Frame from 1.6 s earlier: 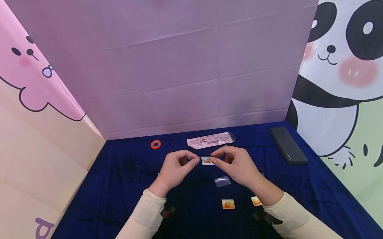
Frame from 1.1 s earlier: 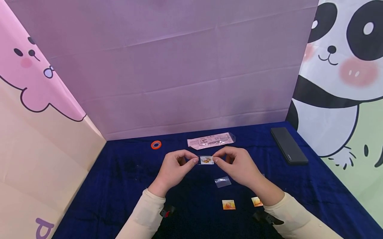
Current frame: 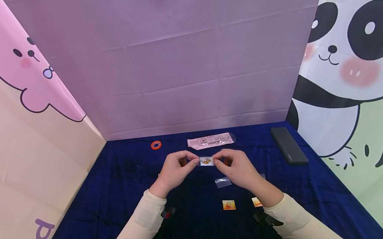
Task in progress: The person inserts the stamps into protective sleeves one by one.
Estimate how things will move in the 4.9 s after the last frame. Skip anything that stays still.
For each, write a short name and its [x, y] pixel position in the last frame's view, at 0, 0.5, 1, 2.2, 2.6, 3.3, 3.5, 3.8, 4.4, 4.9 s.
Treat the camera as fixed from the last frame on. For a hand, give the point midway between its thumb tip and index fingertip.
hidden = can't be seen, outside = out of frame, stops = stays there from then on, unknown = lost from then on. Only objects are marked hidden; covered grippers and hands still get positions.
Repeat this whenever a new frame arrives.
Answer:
white picture stamp: [206, 161] [206, 161] [207, 163] [200, 160] [196, 161] [196, 166] [195, 168] [195, 171] [194, 175] [193, 175]
clear plastic sleeve: [206, 161] [206, 161] [207, 163] [200, 159] [196, 160] [196, 165] [195, 167] [195, 170] [194, 174] [193, 175]
left hand: [206, 159] [206, 159] [207, 160] [202, 157] [199, 158] [198, 161] [198, 163] [198, 165] [196, 169] [196, 170]
right hand: [219, 159] [220, 160] [220, 161] [226, 165] [235, 175] [238, 190] [238, 193] [238, 198] [239, 202] [240, 198]

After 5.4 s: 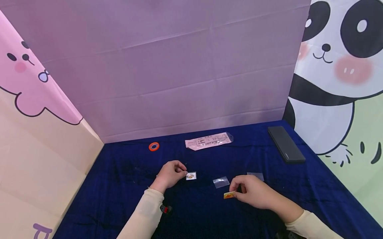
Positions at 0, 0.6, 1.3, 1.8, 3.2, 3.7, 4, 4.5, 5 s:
yellow-orange stamp: [230, 195] [238, 176] [249, 163] [251, 162] [249, 164] [249, 158] [243, 153] [225, 146] [214, 141]
clear plastic sleeve: [221, 182] [221, 182] [221, 182] [223, 182] [219, 177] [210, 161] [207, 156] [200, 149] [198, 145]
left hand: [194, 169] [199, 166] [219, 172] [225, 176] [222, 172] [215, 157] [211, 153] [203, 146] [199, 144]
right hand: [238, 191] [246, 171] [257, 159] [259, 158] [256, 160] [257, 155] [251, 150] [234, 143] [225, 138]

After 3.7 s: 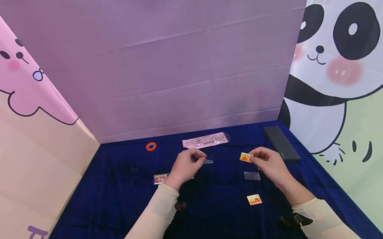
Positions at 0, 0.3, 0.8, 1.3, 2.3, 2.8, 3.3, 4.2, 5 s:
yellow-orange stamp: [246, 157] [240, 152] [222, 146] [212, 141] [212, 144] [209, 145] [209, 146] [207, 149] [207, 149]
clear plastic sleeve: [208, 161] [204, 156] [198, 149] [196, 145] [196, 147] stops
left hand: [212, 157] [208, 152] [201, 146] [197, 144] [198, 146] [199, 147] [199, 147] [201, 147] [201, 144]
right hand: [254, 155] [248, 149] [232, 143] [222, 138] [221, 140] [220, 141] [219, 143] [217, 146] [217, 146]

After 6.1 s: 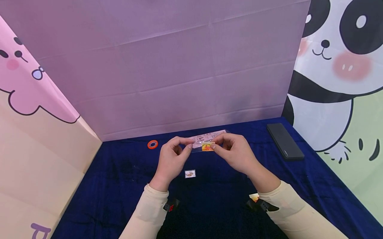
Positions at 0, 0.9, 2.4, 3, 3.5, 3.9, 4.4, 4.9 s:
clear plastic sleeve: [199, 147] [200, 147] [203, 150] [204, 151] [204, 151] [204, 150] [206, 149] [208, 151]
right hand: [218, 144] [219, 144] [217, 149] [217, 149] [218, 148] [218, 147] [219, 144] [232, 145]

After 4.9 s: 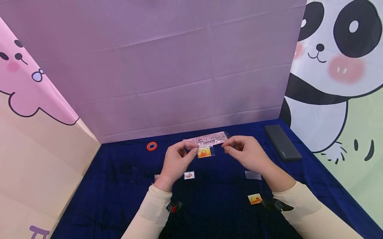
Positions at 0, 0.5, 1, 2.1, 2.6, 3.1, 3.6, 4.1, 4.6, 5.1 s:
yellow-orange stamp: [204, 153] [207, 157] [209, 163] [209, 174] stops
clear plastic sleeve: [206, 152] [209, 156] [211, 162] [211, 174] stops
yellow-orange stamp with dark figure: [255, 199] [255, 199] [255, 199] [256, 199] [256, 199] [259, 197] [262, 180] [270, 165] [276, 160] [275, 161]
left hand: [205, 147] [208, 152] [211, 157] [211, 169] [211, 170] [213, 170] [224, 168] [242, 168] [252, 168] [257, 171]
right hand: [230, 146] [249, 155] [259, 173] [259, 192] [262, 195] [263, 192] [267, 175] [276, 162] [283, 158] [282, 159]

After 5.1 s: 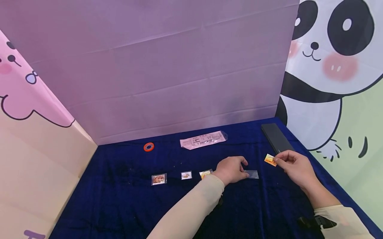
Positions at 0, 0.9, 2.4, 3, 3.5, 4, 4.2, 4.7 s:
yellow-orange stamp with dark figure: [271, 160] [269, 161] [230, 149] [208, 145] [208, 148] [208, 147] stops
clear plastic sleeve: [252, 175] [249, 173] [200, 149] [192, 146] [193, 148] stops
left hand: [253, 169] [250, 171] [203, 148] [195, 146] [195, 147] stops
right hand: [278, 157] [276, 158] [238, 145] [217, 142] stops

